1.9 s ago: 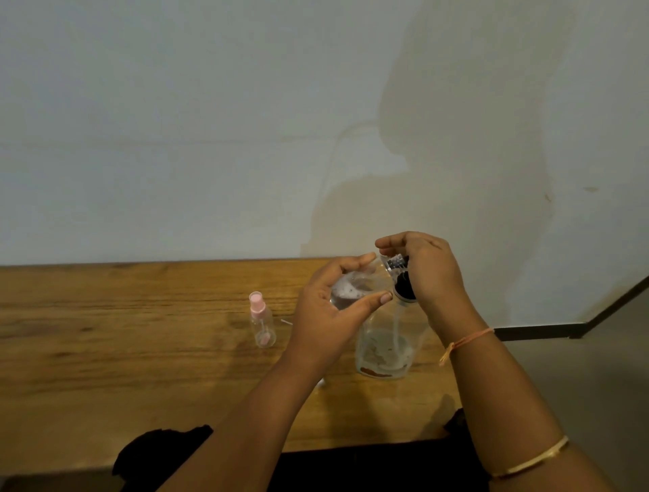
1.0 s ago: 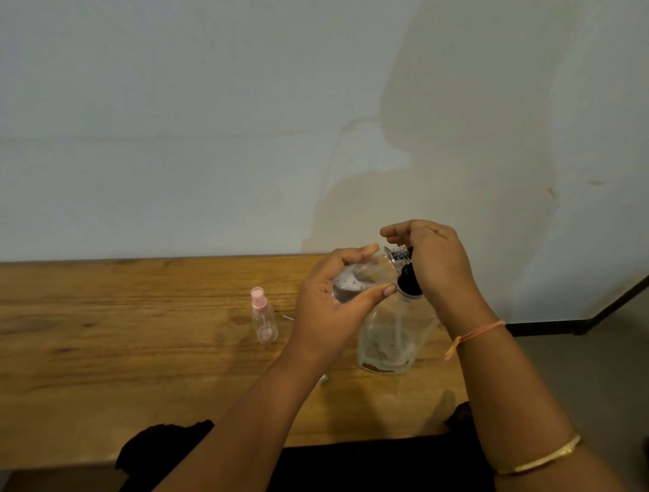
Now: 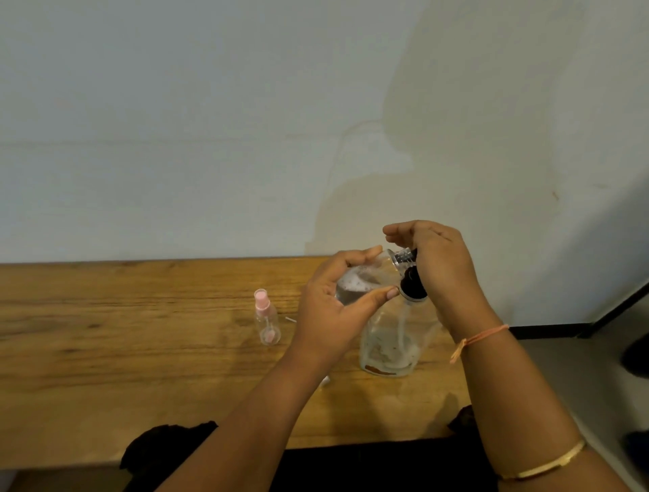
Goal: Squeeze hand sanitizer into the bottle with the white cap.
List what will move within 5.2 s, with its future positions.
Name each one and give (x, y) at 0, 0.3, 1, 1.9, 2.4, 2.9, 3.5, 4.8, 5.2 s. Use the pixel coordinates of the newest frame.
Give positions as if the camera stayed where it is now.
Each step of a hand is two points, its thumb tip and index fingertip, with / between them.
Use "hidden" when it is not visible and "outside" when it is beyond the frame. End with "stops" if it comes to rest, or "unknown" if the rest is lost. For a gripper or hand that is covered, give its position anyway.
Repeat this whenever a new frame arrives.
right hand: (417, 232)/(383, 229) (414, 235)/(383, 236) (411, 238)/(379, 239) (419, 230)/(385, 226) (413, 236)/(380, 233) (411, 243)/(381, 243) (412, 240)/(381, 238) (414, 235)/(382, 231) (410, 240)/(380, 239)

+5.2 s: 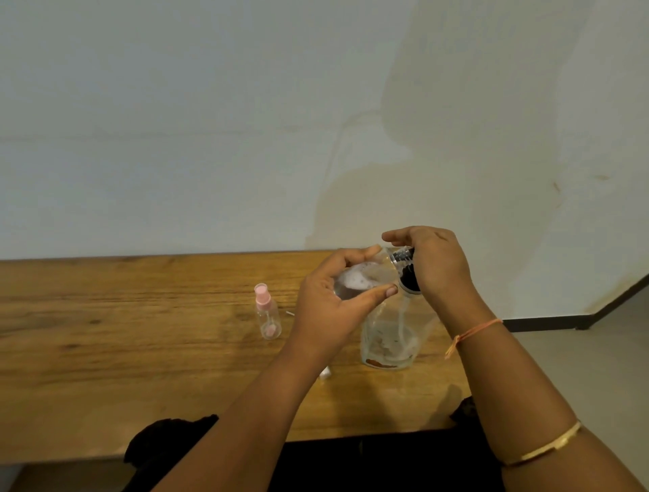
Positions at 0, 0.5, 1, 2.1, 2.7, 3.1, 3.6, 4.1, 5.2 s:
right hand: (412, 232)/(381, 232) (414, 234)/(383, 228) (417, 227)/(385, 223) (415, 223)/(382, 218) (415, 225)/(384, 219) (412, 227)/(380, 221) (412, 233)/(381, 226) stops

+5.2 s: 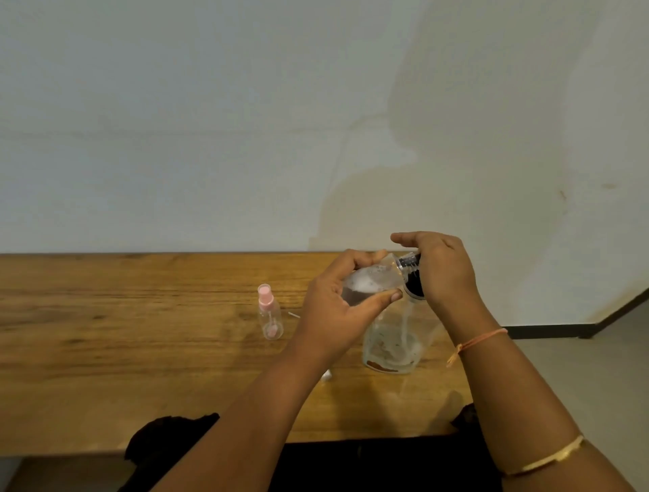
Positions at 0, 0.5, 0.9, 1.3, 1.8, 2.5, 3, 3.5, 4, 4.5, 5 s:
right hand: (413, 234)/(385, 232) (421, 233)/(391, 226) (422, 227)/(392, 218) (419, 233)/(389, 225) (422, 236)/(392, 228) (419, 233)/(388, 224) (420, 239)/(389, 230) (418, 238)/(386, 232) (414, 267)/(387, 243) (415, 251)/(384, 231) (408, 237)/(384, 232)

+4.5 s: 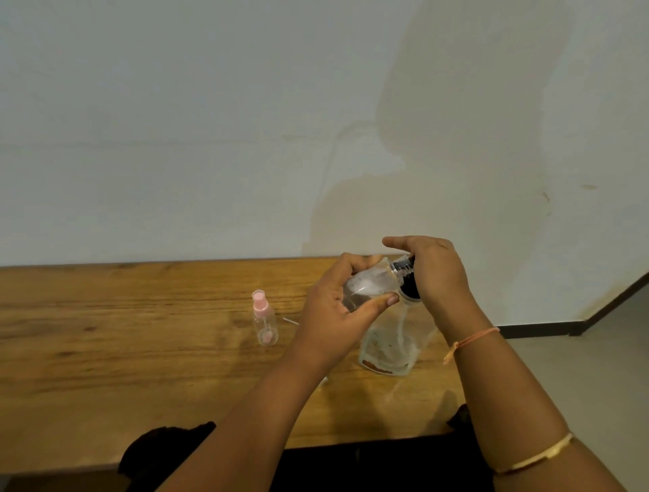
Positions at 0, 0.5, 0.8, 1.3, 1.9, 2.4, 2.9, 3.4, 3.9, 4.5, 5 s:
right hand: (406, 254)/(376, 235) (399, 241)/(376, 236) (402, 247)/(378, 235) (405, 257)/(381, 238) (410, 237)/(380, 229) (408, 248)/(377, 231) (413, 253)/(381, 239) (412, 256)/(382, 237) (407, 253)/(380, 238) (414, 240)/(376, 238) (410, 243)/(382, 235)

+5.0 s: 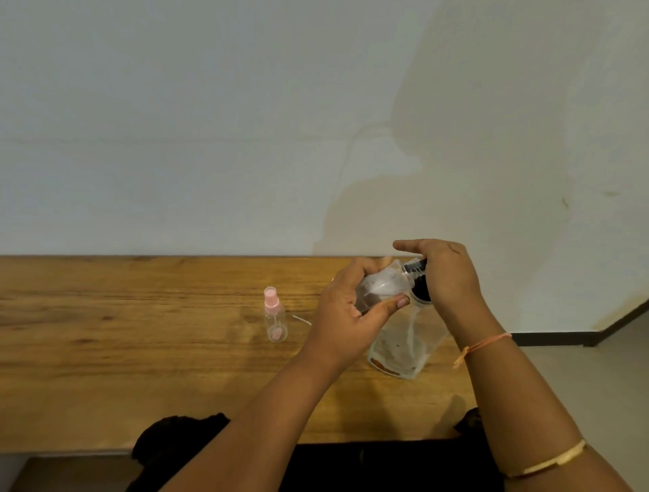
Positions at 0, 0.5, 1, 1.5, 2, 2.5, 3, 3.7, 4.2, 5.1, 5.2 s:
right hand: (422, 245)/(395, 236) (423, 241)/(394, 232) (426, 238)/(397, 229) (424, 239)/(394, 231) (419, 233)/(392, 228) (424, 235)/(395, 228) (422, 241)/(392, 236) (419, 229)/(390, 228) (418, 226)/(396, 223) (420, 255)/(389, 236) (416, 229)/(392, 228)

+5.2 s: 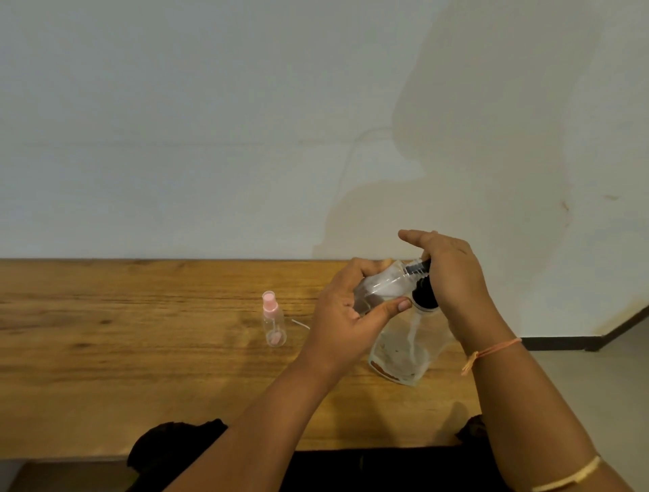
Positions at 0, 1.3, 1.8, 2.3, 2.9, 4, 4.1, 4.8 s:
right hand: (416, 234)/(392, 233) (420, 255)/(394, 241) (422, 244)/(391, 235) (423, 239)/(397, 231) (425, 244)/(395, 235) (424, 258)/(397, 240) (420, 264)/(394, 245) (412, 256)/(389, 244)

